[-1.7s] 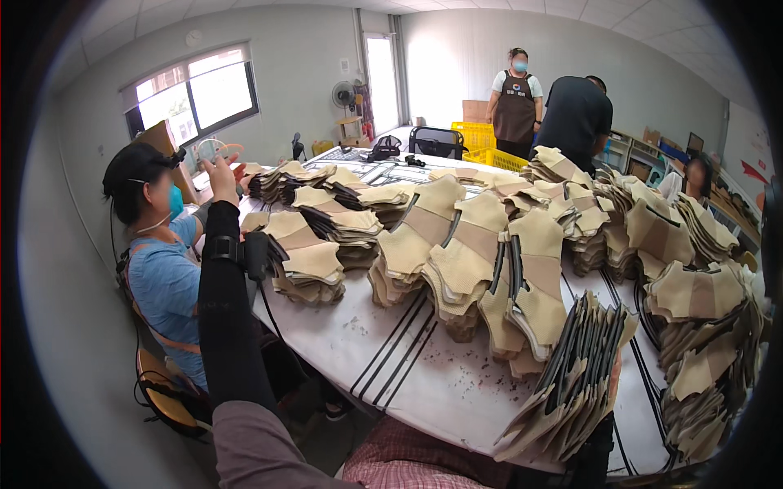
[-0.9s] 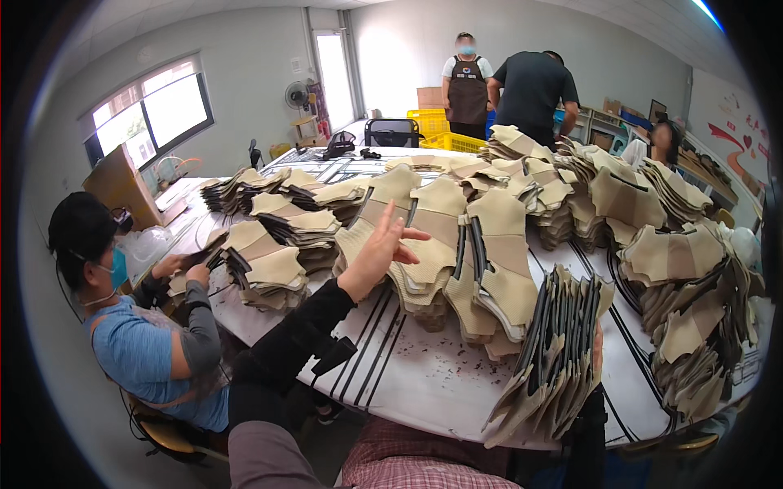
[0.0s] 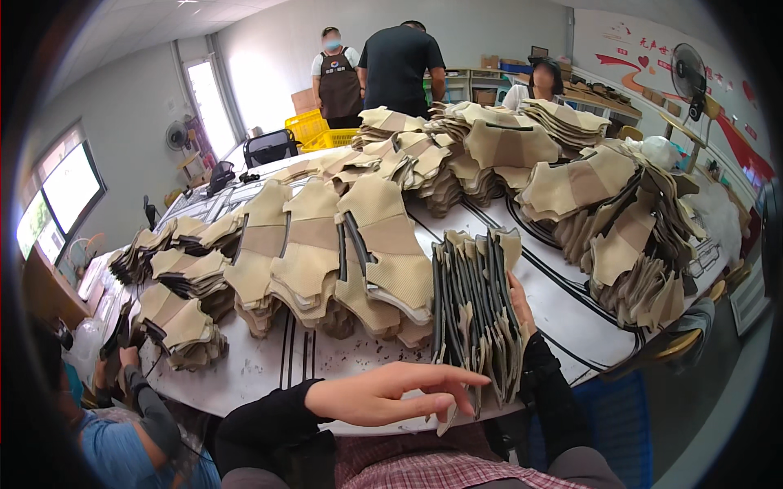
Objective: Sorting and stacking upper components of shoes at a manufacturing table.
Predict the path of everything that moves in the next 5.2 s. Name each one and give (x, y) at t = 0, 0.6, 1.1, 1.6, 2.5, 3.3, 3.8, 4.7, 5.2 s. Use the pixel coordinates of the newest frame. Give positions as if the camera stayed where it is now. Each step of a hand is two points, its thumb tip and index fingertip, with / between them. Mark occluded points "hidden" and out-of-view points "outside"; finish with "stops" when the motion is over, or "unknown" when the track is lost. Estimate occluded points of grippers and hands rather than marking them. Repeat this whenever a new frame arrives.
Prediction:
large stack of beige shoe uppers: (477, 315) (477, 314) (478, 313) (479, 321) (479, 316) (479, 317) (474, 319) (461, 328) (459, 320)
left hand: (449, 397)/(484, 374) (470, 434)/(502, 423) outside (426, 326)/(436, 320) (440, 347)/(434, 316) (434, 350)/(430, 319) (430, 348)/(429, 319) (496, 288)/(495, 295) (489, 293)/(486, 298)

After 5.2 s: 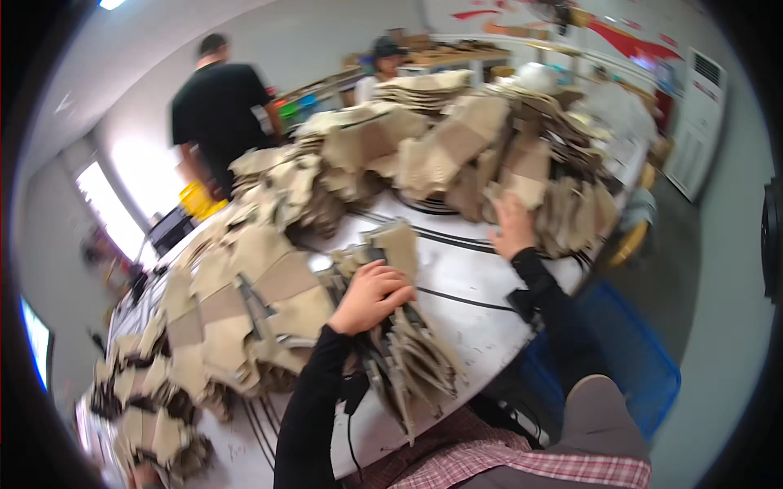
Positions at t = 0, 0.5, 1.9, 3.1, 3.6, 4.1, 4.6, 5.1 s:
large stack of beige shoe uppers: (391, 330) (410, 327) (412, 326) (412, 331) (411, 324) (417, 320) (413, 327) (405, 326)
beige shoe upper piece: (526, 171) (528, 175) (525, 162) (426, 256) (416, 273) (411, 277) hidden hidden
left hand: (408, 293)/(409, 297) (427, 288)/(425, 292) (426, 285)/(427, 292) (419, 277)/(419, 251) (423, 278)/(427, 248) (424, 284)/(428, 273) (415, 287)/(417, 284) (414, 294)/(418, 290)
right hand: (492, 228)/(497, 202) (521, 182)/(525, 164) (542, 183)/(546, 175) (443, 259)/(423, 262) (445, 272)/(438, 254) (435, 277)/(423, 265) (424, 296)/(417, 272) (551, 228)/(554, 216)

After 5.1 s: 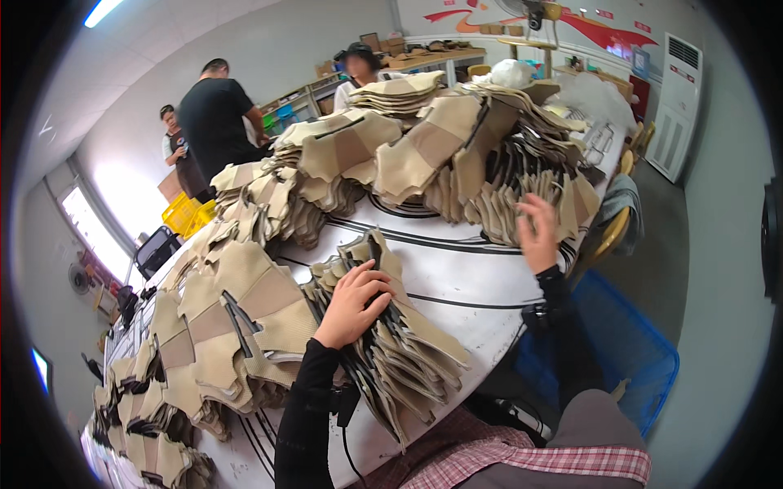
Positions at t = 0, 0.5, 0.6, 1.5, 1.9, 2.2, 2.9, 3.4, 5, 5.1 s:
beige shoe upper piece: (579, 205) (584, 195) (577, 196) (407, 302) (410, 304) (409, 298) hidden hidden hidden hidden
left hand: (387, 299)/(391, 295) (391, 295)/(396, 291) (387, 296)/(391, 293) (385, 295)/(383, 272) (393, 295)/(396, 277) (389, 292)/(391, 269) (344, 333)/(309, 310) (353, 368)/(349, 339) unknown
right hand: (521, 220)/(522, 207) (570, 196)/(575, 190) (578, 197)/(583, 188) (460, 328)/(435, 305) (465, 316)/(436, 308) (417, 295)/(404, 277) (424, 298)/(410, 278) (406, 284)/(410, 268) (354, 326)/(392, 250) (354, 328)/(391, 251)

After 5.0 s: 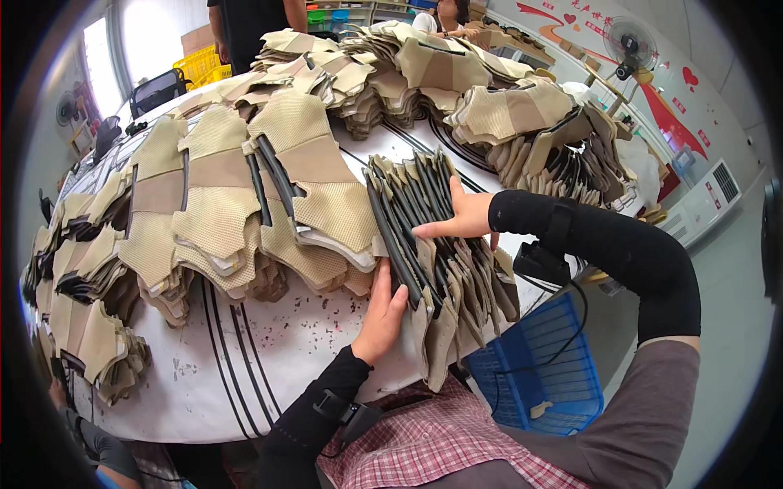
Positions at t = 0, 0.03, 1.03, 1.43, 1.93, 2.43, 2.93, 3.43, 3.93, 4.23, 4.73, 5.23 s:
large stack of beige shoe uppers: (438, 257) (438, 257) (436, 250) (435, 252) (436, 254) (438, 255) (442, 254) (438, 257) (430, 250) (420, 249) (454, 196) (404, 187)
right hand: (419, 234)/(466, 181) (418, 237)/(465, 180) (468, 234)/(463, 218) (468, 245)/(458, 229) (473, 244)/(462, 230) (473, 243)/(461, 229) (469, 244)/(459, 228) (460, 250)/(454, 230) (473, 232)/(450, 223) (459, 231)/(450, 209) (459, 189)/(471, 155) (383, 162)/(382, 145)

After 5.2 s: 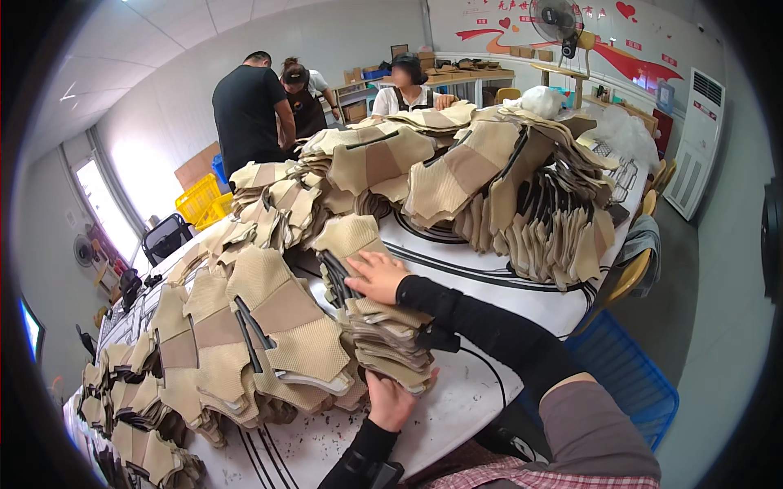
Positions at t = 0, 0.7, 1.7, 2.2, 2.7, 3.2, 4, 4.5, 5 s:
large stack of beige shoe uppers: (373, 300) (369, 283) (370, 287) stops
bundle of black-edged beige shoe uppers: (560, 235) (560, 235) (560, 235) (560, 235) (560, 235) (560, 235) (569, 230) (577, 231) (570, 222)
left hand: (377, 359)/(407, 343) (400, 324)/(419, 308) (394, 335)/(414, 320) (404, 366)/(422, 358) (415, 372)/(429, 366) (419, 374)/(430, 364) (424, 375)/(434, 369) (425, 374)/(436, 370) (422, 375)/(431, 374)
right hand: (353, 280)/(352, 260) (375, 270)/(369, 257) (375, 265)/(372, 267) (411, 279)/(399, 284) (426, 298)/(417, 294) (554, 258)/(588, 233) (557, 260)/(569, 227) (571, 256)/(573, 224) (574, 229)/(575, 206)

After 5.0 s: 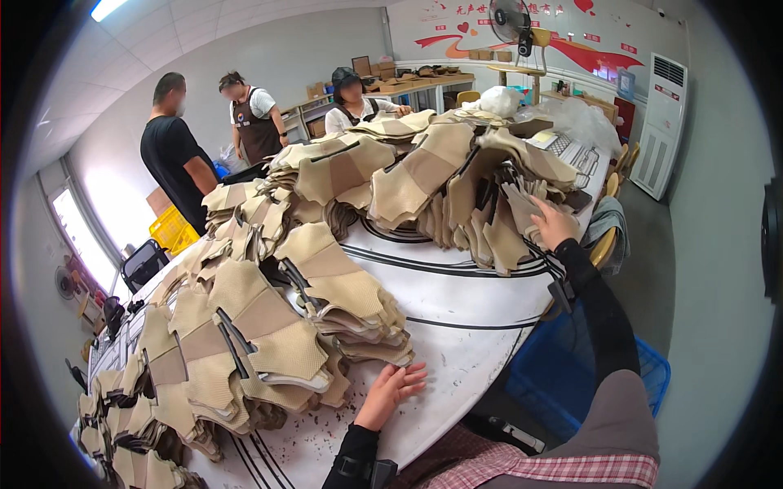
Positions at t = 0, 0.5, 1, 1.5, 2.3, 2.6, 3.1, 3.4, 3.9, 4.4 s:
bundle of black-edged beige shoe uppers: (532, 210) (533, 219) (540, 194) (463, 289) (466, 314) (477, 314) (488, 329) (477, 338) (468, 342) (468, 341)
left hand: (403, 368)/(412, 367) (405, 370)/(414, 363) (415, 378)/(430, 374) (407, 371)/(419, 359) (443, 325)/(447, 321) (482, 364)/(457, 323) (463, 314)/(447, 292) (435, 328)/(410, 310) (453, 360)/(415, 324) (455, 359)/(416, 323)
right hand: (536, 216)/(535, 194) (515, 229)/(516, 206) (557, 192)/(562, 182) (492, 352)/(471, 334) (498, 291)/(491, 277) (525, 304)/(495, 290) (515, 303)/(496, 297) (505, 296)/(489, 300) (489, 310)/(483, 288) (476, 323)/(488, 271)

